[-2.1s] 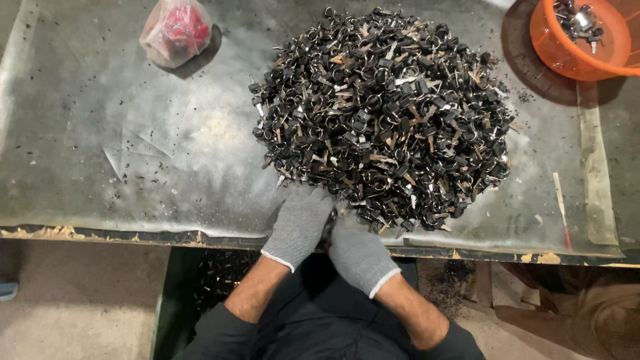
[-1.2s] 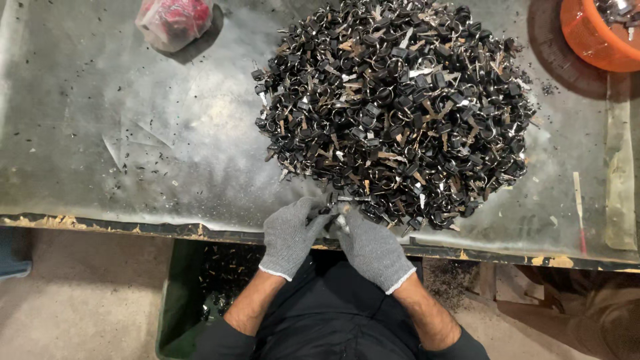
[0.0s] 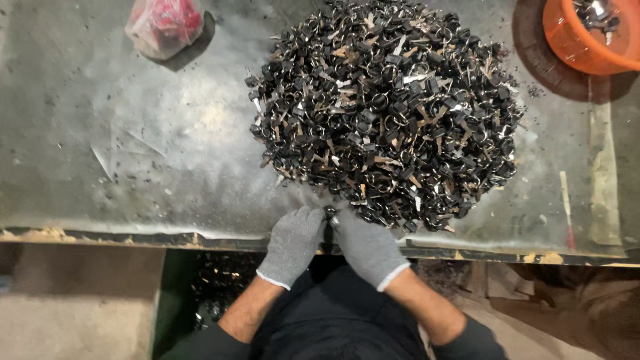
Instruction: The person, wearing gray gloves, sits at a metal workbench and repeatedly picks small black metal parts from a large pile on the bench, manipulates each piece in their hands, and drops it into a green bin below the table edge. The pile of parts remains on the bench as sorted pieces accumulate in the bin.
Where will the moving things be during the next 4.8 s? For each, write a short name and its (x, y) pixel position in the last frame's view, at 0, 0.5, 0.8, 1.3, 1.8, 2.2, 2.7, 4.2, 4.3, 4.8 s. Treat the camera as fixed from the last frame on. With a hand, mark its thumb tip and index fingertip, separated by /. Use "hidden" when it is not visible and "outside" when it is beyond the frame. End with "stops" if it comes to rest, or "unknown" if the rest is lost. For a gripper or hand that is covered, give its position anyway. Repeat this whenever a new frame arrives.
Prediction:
small trimming tool with taped handle: (334, 220) (329, 221) (338, 220) (336, 218) (340, 220) (345, 217) (350, 224) hidden hidden (338, 211)
left hand: (316, 225)/(319, 216) (314, 223)/(324, 205) (319, 221)/(316, 216) (320, 228)/(315, 230) (272, 241)/(268, 238) (328, 202)/(326, 187) (323, 210)/(324, 187) (316, 213)/(315, 210) (315, 215)/(314, 210) (314, 219)/(313, 196)
right hand: (341, 226)/(346, 205) (331, 230)/(339, 218) (342, 232)/(348, 214) (336, 231)/(345, 214) (339, 233)/(349, 219) (339, 230)/(354, 220) (338, 237)/(347, 224) (341, 220)/(344, 211) (338, 219)/(341, 212) (338, 223)/(346, 202)

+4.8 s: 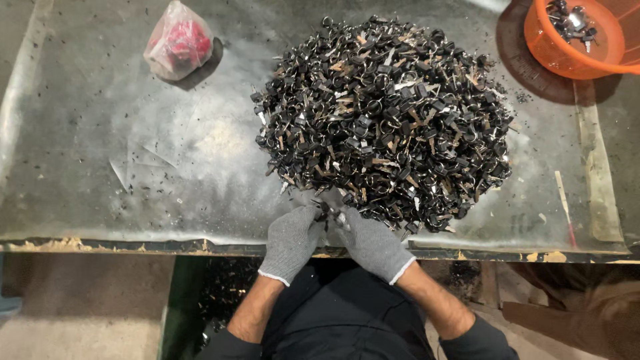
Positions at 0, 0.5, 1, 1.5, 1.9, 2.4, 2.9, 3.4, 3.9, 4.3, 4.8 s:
small trimming tool with taped handle: (341, 218) (332, 217) (333, 219) (334, 220) (336, 217) (338, 211) (331, 228) (339, 222) (340, 225) (334, 221) (331, 224)
black-headed keys on a ring: hidden hidden hidden hidden hidden hidden hidden hidden (335, 206) (326, 213) (322, 210)
left hand: (318, 226)/(316, 204) (316, 223)/(320, 215) (317, 226)/(320, 217) (318, 224)/(320, 216) (318, 226)/(318, 207) (316, 226)/(313, 199) (322, 232)/(314, 231) (324, 233)/(315, 234) (330, 212)/(339, 192) (321, 225)/(317, 216) (318, 226)/(318, 219)
right hand: (342, 229)/(349, 210) (338, 227)/(347, 222) (344, 230)/(348, 220) (334, 232)/(343, 221) (336, 228)/(346, 226) (332, 221)/(341, 210) (342, 231)/(349, 210) (336, 234)/(345, 217) (340, 241)/(350, 234) (330, 234)/(341, 218) (332, 236)/(340, 218)

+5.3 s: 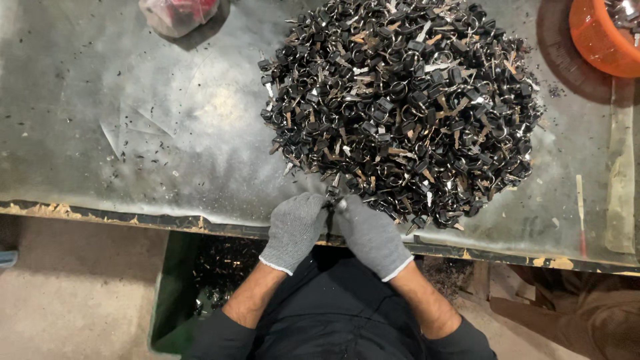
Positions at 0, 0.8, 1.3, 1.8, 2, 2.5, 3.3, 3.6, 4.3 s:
black-headed keys on a ring: (332, 197) (331, 200) (333, 205) (331, 206) (327, 209) hidden hidden hidden hidden
left hand: (324, 211)/(324, 201) (317, 216)/(326, 197) (320, 214)/(315, 210) (324, 218)/(321, 218) (312, 223)/(306, 221) (324, 192)/(323, 173) (319, 211)/(313, 205) (320, 211)/(317, 201) (319, 213)/(320, 204)
right hand: (339, 219)/(350, 212) (336, 218)/(348, 211) (342, 229)/(352, 210) (343, 215)/(352, 199) (335, 228)/(347, 212) (336, 228)/(335, 196) (330, 220)/(342, 213) (345, 214)/(348, 207) (332, 220)/(341, 211)

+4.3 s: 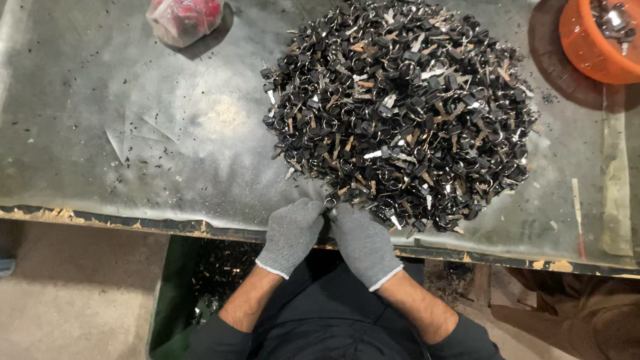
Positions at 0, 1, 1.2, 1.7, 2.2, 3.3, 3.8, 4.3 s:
small trimming tool with taped handle: (333, 213) (338, 210) (337, 212) (336, 216) (337, 213) (338, 223) (339, 225) (343, 219)
left hand: (319, 218)/(321, 209) (322, 215)/(321, 207) (318, 218)/(317, 190) (316, 219)/(313, 218) (322, 221)/(316, 224) (325, 218)/(321, 194) (322, 221)/(314, 206) (321, 221)/(318, 210)
right hand: (332, 225)/(342, 216) (334, 225)/(346, 218) (342, 226)/(343, 211) (339, 226)/(343, 210) (332, 226)/(340, 218) (338, 238)/(345, 214) (340, 243)/(343, 227) (339, 230)/(345, 209)

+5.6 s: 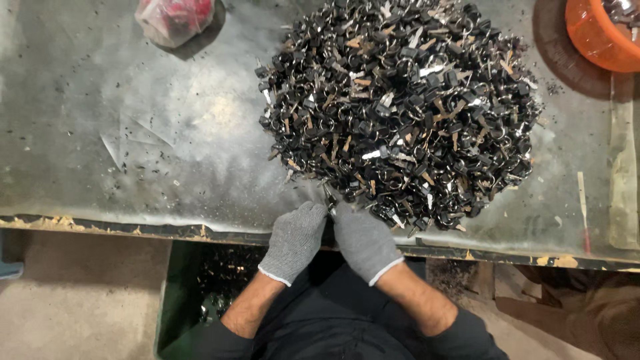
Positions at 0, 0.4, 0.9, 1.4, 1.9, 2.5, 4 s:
small trimming tool with taped handle: (334, 212) (339, 208) (333, 214) (344, 219) (340, 215) (348, 215) (362, 234)
black-headed keys on a ring: (330, 202) (330, 197) (329, 206) (332, 206) (333, 209) (296, 234) hidden
left hand: (322, 219)/(325, 211) (319, 217)/(322, 203) (318, 224)/(330, 201) (323, 219)/(315, 219) (326, 221)/(317, 224) (276, 239)/(273, 235) (343, 234)/(341, 227)
right hand: (340, 217)/(345, 207) (339, 221)/(349, 215) (339, 222)/(344, 191) (345, 231)/(350, 213) (344, 222)/(358, 207) (347, 226)/(356, 216) (347, 245)/(349, 218)

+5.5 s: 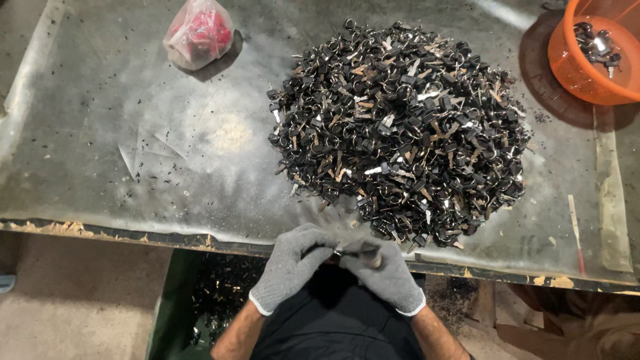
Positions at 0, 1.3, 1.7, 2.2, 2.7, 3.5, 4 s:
small trimming tool with taped handle: (371, 256) (343, 236) (337, 229) (335, 228) (341, 233) (337, 226) (335, 229)
black-headed keys on a ring: (337, 253) (332, 222) (331, 219) stops
left hand: (329, 254)/(336, 247) (328, 230)/(315, 212) (324, 232)/(323, 221) (325, 227)/(323, 221) (325, 229)/(321, 214) (324, 231)/(326, 216) (321, 228)/(328, 211)
right hand: (347, 266)/(345, 256) (340, 249)/(350, 233) (335, 243)/(345, 228) (348, 240)/(351, 233) (341, 242)/(345, 229) (337, 242)/(342, 211) (334, 238)/(341, 228)

